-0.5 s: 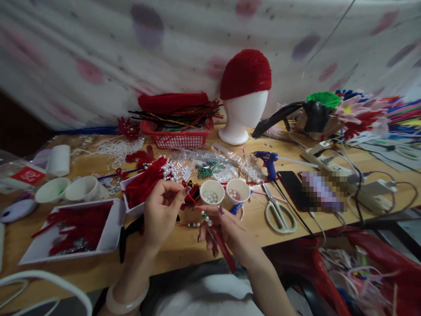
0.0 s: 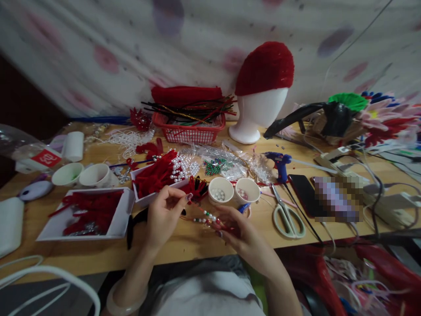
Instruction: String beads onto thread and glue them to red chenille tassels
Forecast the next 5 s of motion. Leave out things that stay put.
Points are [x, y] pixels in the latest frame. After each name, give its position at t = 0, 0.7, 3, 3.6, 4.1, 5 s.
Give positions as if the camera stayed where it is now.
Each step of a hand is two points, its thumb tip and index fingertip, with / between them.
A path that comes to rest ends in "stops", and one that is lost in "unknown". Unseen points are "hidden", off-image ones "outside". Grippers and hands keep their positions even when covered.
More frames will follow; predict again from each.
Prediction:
bunch of red beaded tassels: [216, 224] [219, 224] [230, 222] [230, 222] [224, 222] [220, 215]
left hand: [186, 194]/[183, 199] [185, 205]/[187, 212] unknown
right hand: [218, 231]/[213, 209] [229, 220]/[220, 217] [249, 215]/[240, 211] [197, 221]/[190, 222] [194, 216]/[189, 217] [190, 216]/[183, 218]

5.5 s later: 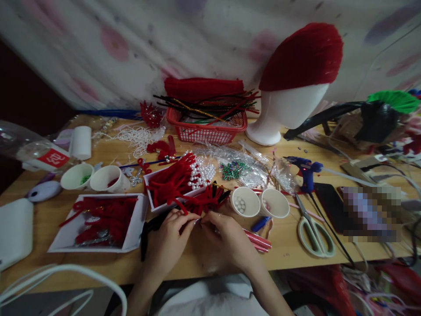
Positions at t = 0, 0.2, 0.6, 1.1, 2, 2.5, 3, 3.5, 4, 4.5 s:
bunch of red beaded tassels: [253, 239] [253, 240] [256, 241] [261, 245] [264, 248] [263, 247] [264, 247] [248, 250] [255, 256] [304, 277]
left hand: [189, 219]/[198, 219] [189, 218]/[196, 221] [193, 220]/[200, 219] [204, 218]/[205, 216] [209, 221]/[212, 223] [210, 218]/[209, 226] [209, 219]/[213, 225] [221, 225]/[224, 230] [261, 256]/[259, 229] [301, 300]/[300, 274]
right hand: [207, 227]/[200, 229] [206, 227]/[200, 230] [207, 225]/[201, 227] [211, 226]/[205, 229] [213, 227]/[207, 231] [211, 228]/[206, 234] [212, 229]/[206, 233] [221, 237]/[214, 235] [254, 242]/[249, 243] [383, 309]/[360, 303]

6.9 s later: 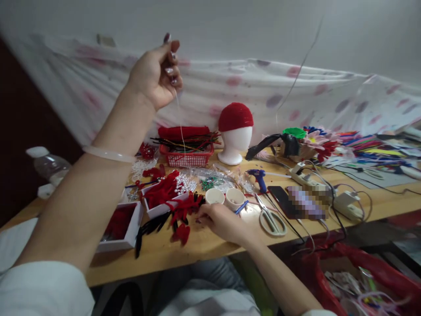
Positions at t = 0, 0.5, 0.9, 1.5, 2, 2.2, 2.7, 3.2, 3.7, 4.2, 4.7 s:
bunch of red beaded tassels: [241, 225] [223, 234] stops
thin white thread: [181, 125] [174, 136] [195, 139] [223, 145] [233, 153] [236, 150] [250, 125] [252, 138] [246, 142] [260, 144] [248, 197]
left hand: [172, 42]/[176, 42] [175, 71]/[179, 67] [202, 83]/[205, 78] [200, 146]/[196, 146] [218, 174]/[210, 178] [217, 174]/[212, 176] [215, 177]/[208, 179] [222, 198]/[221, 196] [227, 199]/[226, 194] unknown
right hand: [203, 221]/[200, 225] [183, 219]/[177, 224] [214, 162]/[218, 149] [260, 135]/[252, 150] [271, 113]/[266, 126] [279, 101]/[271, 114] [300, 35]/[278, 47] [275, 56]/[266, 56] [266, 68]/[266, 67] [298, 80]/[298, 78] [300, 192]/[300, 199]

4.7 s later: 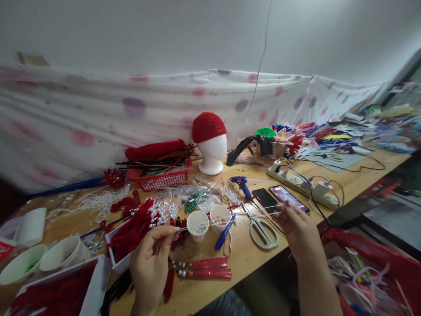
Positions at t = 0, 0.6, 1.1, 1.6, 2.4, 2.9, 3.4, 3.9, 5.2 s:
bunch of red beaded tassels: [204, 269] [204, 269] [204, 269] [204, 269] [204, 269] [204, 269] [197, 271] [200, 269] [206, 260]
thin white thread: [230, 219] [230, 227] [212, 244] [205, 228] [203, 234] [194, 233] [223, 242] [224, 241] [219, 241]
left hand: [175, 231]/[172, 232] [207, 247]/[210, 256] [200, 242]/[204, 245] [197, 227]/[192, 226] [203, 230]/[203, 233] [181, 229]/[180, 231] [152, 270]/[154, 278] [158, 260]/[159, 266] [204, 227]/[204, 234]
right hand: [281, 201]/[283, 206] [203, 241]/[207, 253] [209, 246]/[205, 249] [212, 228]/[214, 243] [207, 236]/[206, 249] [203, 235]/[205, 251] [207, 258]/[208, 275] [208, 265]/[205, 278] [207, 235]/[211, 255]

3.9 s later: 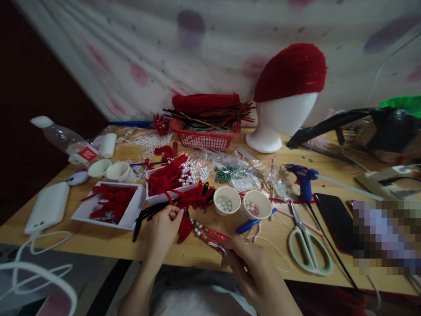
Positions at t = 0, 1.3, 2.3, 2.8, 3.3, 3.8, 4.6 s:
bunch of red beaded tassels: [214, 238] [225, 252] [222, 233] [225, 228] [222, 228] [222, 221] [227, 222]
thin white thread: [253, 239] [255, 256] [239, 263] [241, 263] [242, 263] [242, 264] [239, 265]
left hand: [180, 211]/[179, 216] [239, 227]/[236, 236] [225, 222]/[219, 215] [223, 208]/[227, 205] [238, 218]/[240, 202] [243, 219]/[240, 207] [240, 200]/[241, 195]
right hand: [225, 251]/[217, 260] [239, 236]/[236, 261] [222, 222]/[230, 234] [231, 209]/[240, 226] [236, 196]/[241, 208] [235, 198]/[237, 209] [224, 211]/[229, 218]

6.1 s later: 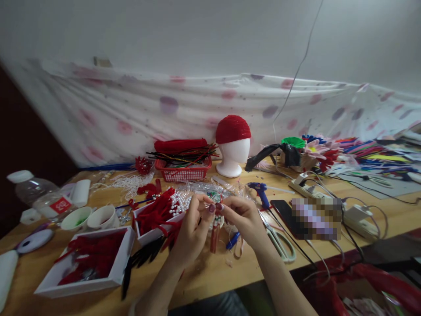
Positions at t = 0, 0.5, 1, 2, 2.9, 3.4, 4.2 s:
bunch of red beaded tassels: [216, 228] [214, 220] [209, 222] [207, 219] [210, 223] [208, 221] [208, 219]
thin white thread: [230, 237] [217, 207] [215, 206] [220, 197] [212, 213] [209, 213] [207, 213]
left hand: [212, 204]/[213, 206] [213, 196]/[211, 207] [213, 195]/[210, 207] [219, 218]/[220, 223] [206, 207]/[208, 217] [204, 205]/[207, 213] [201, 207]/[203, 215]
right hand: [216, 204]/[219, 217] [221, 210]/[216, 215] [226, 207]/[218, 209] [218, 201]/[224, 216] [218, 204]/[217, 214] [215, 205]/[216, 215] [215, 207]/[213, 216]

